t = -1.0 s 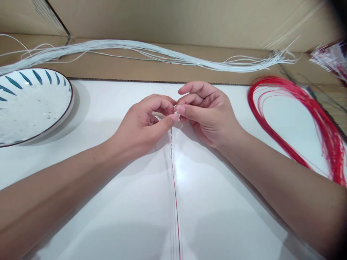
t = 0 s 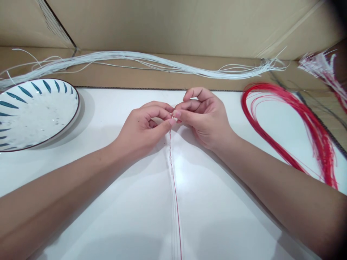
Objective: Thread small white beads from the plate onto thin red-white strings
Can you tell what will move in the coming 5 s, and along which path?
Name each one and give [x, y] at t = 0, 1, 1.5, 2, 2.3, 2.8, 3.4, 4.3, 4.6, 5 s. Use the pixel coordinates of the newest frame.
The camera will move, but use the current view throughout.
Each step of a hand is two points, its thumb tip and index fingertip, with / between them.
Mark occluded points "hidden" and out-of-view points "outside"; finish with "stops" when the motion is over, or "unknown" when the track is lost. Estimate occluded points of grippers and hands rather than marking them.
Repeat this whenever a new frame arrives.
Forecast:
beaded red-white string: [173, 176] [169, 174] [168, 174] [168, 173] [167, 173] stops
left hand: [177, 121]/[174, 125] [172, 122]/[169, 128] stops
right hand: [175, 113]/[187, 101] [172, 112]/[175, 113] [176, 110]/[175, 108] [176, 111]/[173, 110] stops

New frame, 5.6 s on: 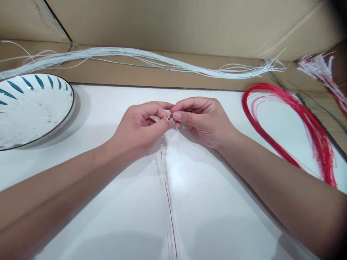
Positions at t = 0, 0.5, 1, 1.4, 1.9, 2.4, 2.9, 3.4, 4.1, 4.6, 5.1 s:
beaded red-white string: [164, 176] [163, 166] [161, 165] [161, 164] [161, 163] [162, 165] [162, 165] [162, 164] [163, 163] stops

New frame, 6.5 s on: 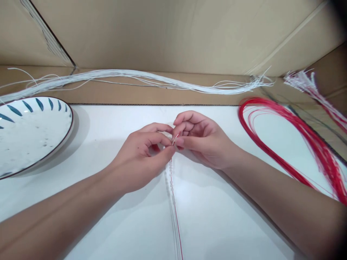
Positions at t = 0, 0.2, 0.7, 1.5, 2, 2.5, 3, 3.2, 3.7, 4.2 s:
beaded red-white string: [173, 192] [174, 192] [180, 193] [171, 187] [171, 187] [169, 187] [168, 191] [168, 192] [168, 193] [165, 192]
left hand: [177, 148]/[177, 158] [176, 145]/[176, 156] [176, 147]/[176, 150] [167, 131]/[167, 140] [166, 133]/[166, 143] [174, 141]/[171, 152] [174, 142]/[171, 153] [174, 143]/[172, 154] [171, 145]/[169, 158] [170, 146]/[166, 159]
right hand: [174, 143]/[177, 127] [172, 145]/[174, 132] [179, 134]/[178, 135] [167, 136]/[165, 139] [171, 136]/[166, 139] [176, 132]/[180, 130] [178, 130]/[177, 129] [178, 130]/[178, 128] [178, 132]/[180, 129] [177, 135]/[180, 131]

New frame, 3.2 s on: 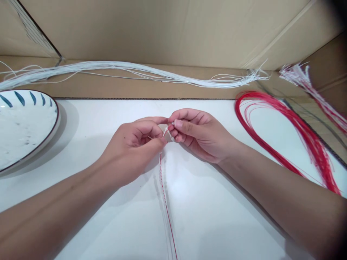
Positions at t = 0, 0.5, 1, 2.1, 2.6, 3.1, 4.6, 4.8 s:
beaded red-white string: [163, 188] [163, 189] [160, 189] [159, 188] [160, 188] [159, 189] [176, 191] [161, 187]
left hand: [169, 137]/[167, 148] [166, 139]/[164, 152] [165, 140]/[161, 154] [163, 143]/[163, 154] [164, 143]/[163, 155] [166, 143]/[163, 156] [173, 139]/[173, 143] [162, 129]/[164, 138]
right hand: [173, 122]/[173, 121] [173, 125]/[175, 122] [172, 128]/[175, 124] [168, 134]/[172, 130] [167, 133]/[171, 130] [167, 135]/[171, 129] [169, 127]/[171, 117] [168, 128]/[165, 123]

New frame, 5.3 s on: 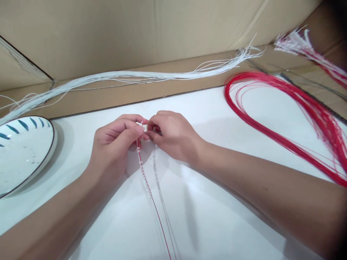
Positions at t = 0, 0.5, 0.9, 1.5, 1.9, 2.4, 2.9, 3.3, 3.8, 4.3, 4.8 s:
beaded red-white string: [149, 188] [146, 182] [143, 180] [142, 182] [143, 184] [145, 185] [146, 184] [151, 185] [154, 185] [147, 185] [148, 185]
left hand: [141, 129]/[146, 138] [145, 131]/[146, 143] [146, 136]/[148, 147] [149, 138]/[147, 151] [149, 137]/[146, 151] [150, 136]/[148, 150] [151, 138]/[149, 152] [156, 136]/[154, 146] [157, 135]/[154, 142] [138, 130]/[137, 135] [137, 129]/[136, 136]
right hand: [151, 131]/[152, 137] [145, 129]/[154, 126] [148, 125]/[148, 126] [147, 129]/[148, 128] [147, 130]/[147, 130] [148, 132]/[146, 131] [147, 133]/[147, 133] [150, 130]/[151, 130] [147, 133]/[154, 134] [149, 127]/[151, 132] [156, 139]/[144, 140]

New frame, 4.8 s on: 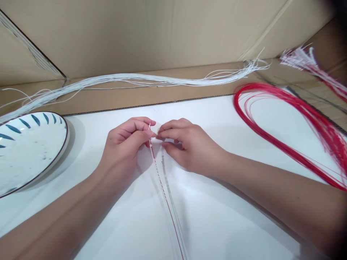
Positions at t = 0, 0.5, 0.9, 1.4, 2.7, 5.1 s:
left hand: [152, 131]/[153, 138] [153, 132]/[153, 138] [153, 134]/[153, 139] [161, 138]/[160, 147] [164, 142]/[162, 150] unknown
right hand: [167, 142]/[155, 142] [171, 139]/[161, 141] [167, 138]/[160, 144] [165, 126]/[170, 128] [166, 128]/[168, 128] [23, 196]/outside

